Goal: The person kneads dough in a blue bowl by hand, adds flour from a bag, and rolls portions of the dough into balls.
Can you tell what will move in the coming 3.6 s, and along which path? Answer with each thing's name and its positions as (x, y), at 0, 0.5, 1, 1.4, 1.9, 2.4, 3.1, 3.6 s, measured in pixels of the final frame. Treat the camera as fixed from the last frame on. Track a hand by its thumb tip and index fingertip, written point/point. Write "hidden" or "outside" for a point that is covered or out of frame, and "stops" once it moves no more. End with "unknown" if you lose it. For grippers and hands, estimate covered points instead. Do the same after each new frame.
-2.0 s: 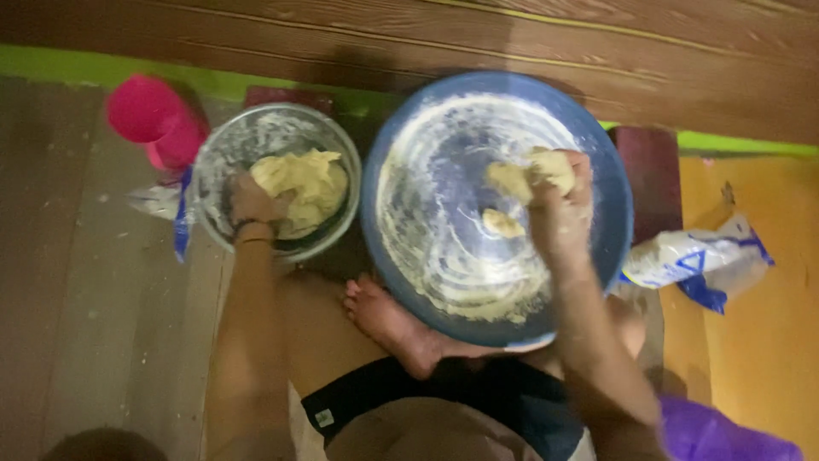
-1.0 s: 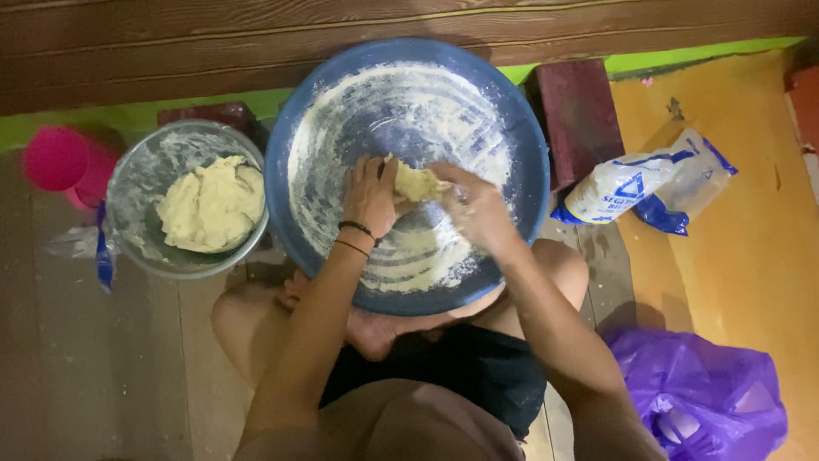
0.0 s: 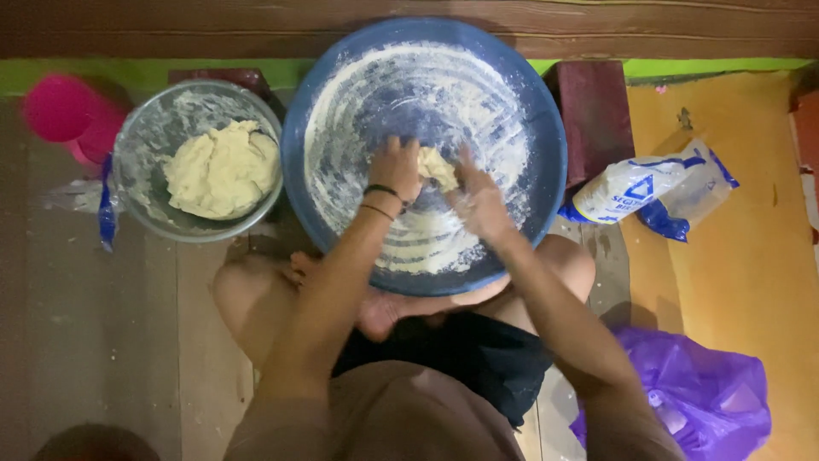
left hand: (420, 171)/(414, 145) (381, 209)/(366, 171) (303, 173)/(295, 148) (297, 174)/(280, 146) (414, 198)/(410, 165) (454, 211)/(452, 207) (389, 172)/(391, 172) (383, 200)/(379, 198)
right hand: (445, 193)/(457, 147) (447, 192)/(456, 156) (430, 94)/(438, 76) (305, 191)/(300, 168) (514, 164)/(507, 137) (479, 141)/(464, 134) (505, 181)/(507, 151) (388, 269)/(369, 243)

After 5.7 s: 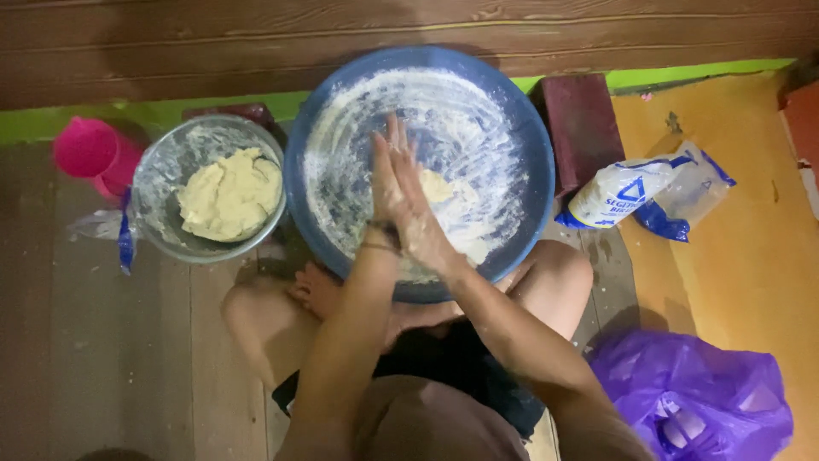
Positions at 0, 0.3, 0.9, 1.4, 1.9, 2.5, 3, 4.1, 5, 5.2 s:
hand-sized lump of dough: (435, 188) (435, 188) (427, 187) (420, 187) (424, 174) (468, 202) (456, 180) (431, 183) (417, 192) (409, 192)
left hand: (391, 163)/(384, 126) (409, 131)/(428, 143) (389, 136)/(403, 130) (401, 201)/(391, 152) (425, 191)/(415, 169) (394, 215)/(383, 194) (368, 220)/(356, 197) (466, 175)/(455, 139) (387, 178)/(392, 172) (406, 238)/(406, 246)
right hand: (401, 182)/(388, 128) (441, 142)/(411, 74) (428, 156)/(431, 118) (480, 191)/(477, 188) (483, 192)/(481, 188) (470, 220)/(475, 183) (426, 175)/(437, 158) (491, 192)/(487, 173) (422, 198)/(421, 164) (401, 199)/(393, 170)

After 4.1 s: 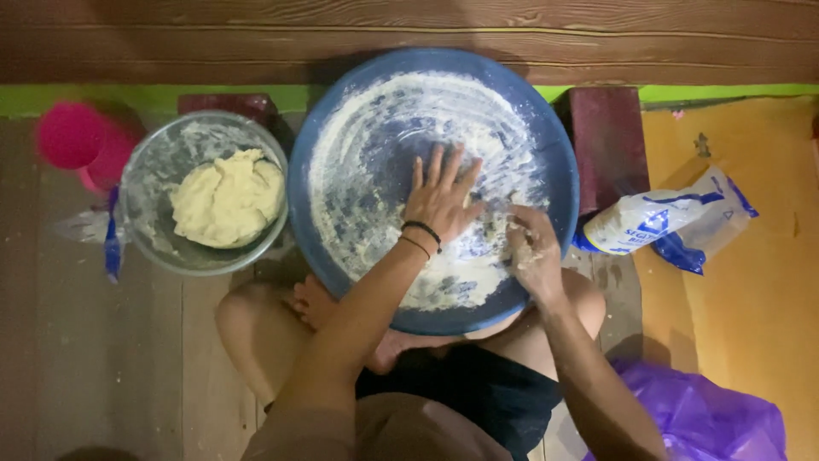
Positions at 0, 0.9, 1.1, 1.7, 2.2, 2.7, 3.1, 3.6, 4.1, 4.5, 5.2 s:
hand-sized lump of dough: (448, 205) (434, 222) (423, 216) (410, 188) (403, 181) (406, 247) (435, 200) (398, 211) (406, 169) (415, 214) (416, 208)
left hand: (487, 199)/(478, 158) (401, 198)/(406, 189) (417, 266)/(416, 272) (443, 344)/(447, 308) (445, 339)/(444, 310) (450, 343)/(450, 305) (448, 338)/(442, 305) (449, 345)/(450, 303) (449, 308)/(450, 291) (404, 239)/(399, 210) (403, 209)/(408, 188)
right hand: (513, 224)/(511, 202) (438, 226)/(440, 187) (413, 220)/(408, 187) (364, 152)/(384, 112) (399, 205)/(383, 167) (390, 253)/(395, 219) (423, 204)/(429, 191) (365, 201)/(376, 157) (394, 115)/(400, 109) (415, 200)/(419, 186) (407, 208)/(424, 196)

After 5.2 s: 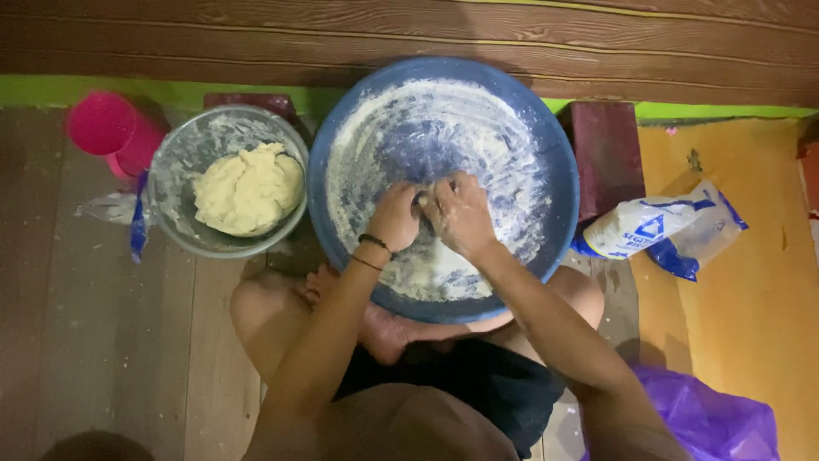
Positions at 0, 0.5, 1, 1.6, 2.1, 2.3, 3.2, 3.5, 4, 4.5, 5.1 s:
hand-sized lump of dough: (431, 205) (433, 193) (432, 161) (436, 165) (421, 202) (433, 182) (438, 196) (444, 235) (438, 193) (430, 209) (435, 209)
left hand: (418, 207)/(423, 189) (421, 262)/(416, 251) (423, 261)/(415, 261) (421, 264)/(415, 257) (422, 264)/(417, 257) (420, 266)/(416, 262) (423, 269)/(419, 265) (431, 261)/(424, 257) (439, 242)/(441, 209) (442, 268)/(440, 240) (435, 262)/(427, 256)
right hand: (422, 206)/(439, 194) (394, 173)/(411, 134) (399, 120)/(410, 122) (438, 176)/(450, 162) (412, 192)/(414, 187) (412, 162)/(424, 161) (419, 171)/(428, 151) (414, 212)/(429, 203) (408, 157)/(432, 167) (420, 198)/(429, 194) (398, 194)/(400, 189)

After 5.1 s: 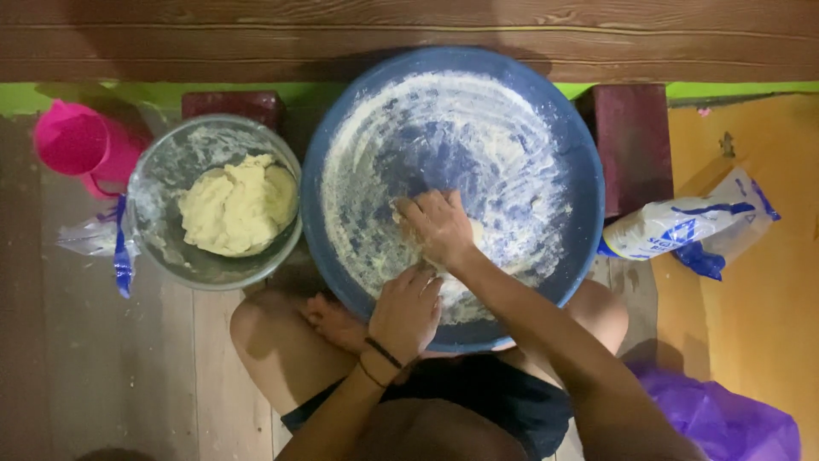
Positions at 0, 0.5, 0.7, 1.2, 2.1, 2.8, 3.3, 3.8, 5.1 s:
hand-sized lump of dough: (448, 230) (423, 188) (428, 193) (440, 221) (477, 263) (473, 271) (468, 273) (452, 268) (499, 289)
left hand: (449, 289)/(440, 279) (440, 303)/(440, 284) (440, 296)/(437, 285) (443, 284)/(432, 273) (470, 243)/(463, 228) (489, 291)/(471, 243) (461, 288)/(477, 255) (458, 279)/(450, 241) (461, 280)/(466, 263)
right hand: (406, 215)/(408, 208) (400, 136)/(402, 134) (413, 111)/(417, 111) (409, 227)/(417, 210) (497, 243)/(492, 233) (457, 282)/(470, 244) (452, 288)/(457, 266) (451, 291)/(446, 257) (477, 276)/(466, 268)

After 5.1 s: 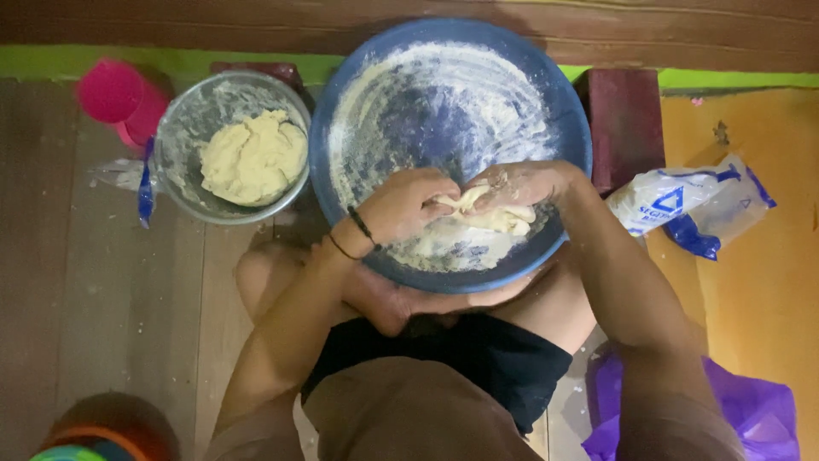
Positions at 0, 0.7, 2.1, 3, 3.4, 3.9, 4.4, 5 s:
hand-sized lump of dough: (486, 211) (462, 203) (460, 169) (460, 164) (456, 157) (456, 157) (456, 157) (438, 187)
small dough ball: hidden hidden hidden (426, 194) (427, 201) (429, 210) (431, 218) (365, 226)
left hand: (452, 203)/(458, 191) (440, 206)/(444, 202) (431, 150)/(442, 182) (436, 161)/(448, 159) (461, 187)/(474, 171) (452, 170)/(455, 159) (438, 187)/(438, 195) (361, 180)/(380, 212)
right hand: (468, 203)/(460, 203) (451, 211)/(462, 211) (488, 166)/(486, 135) (470, 186)/(476, 147) (467, 175)/(470, 119) (490, 174)/(483, 146) (481, 183)/(489, 154) (441, 197)/(427, 171)

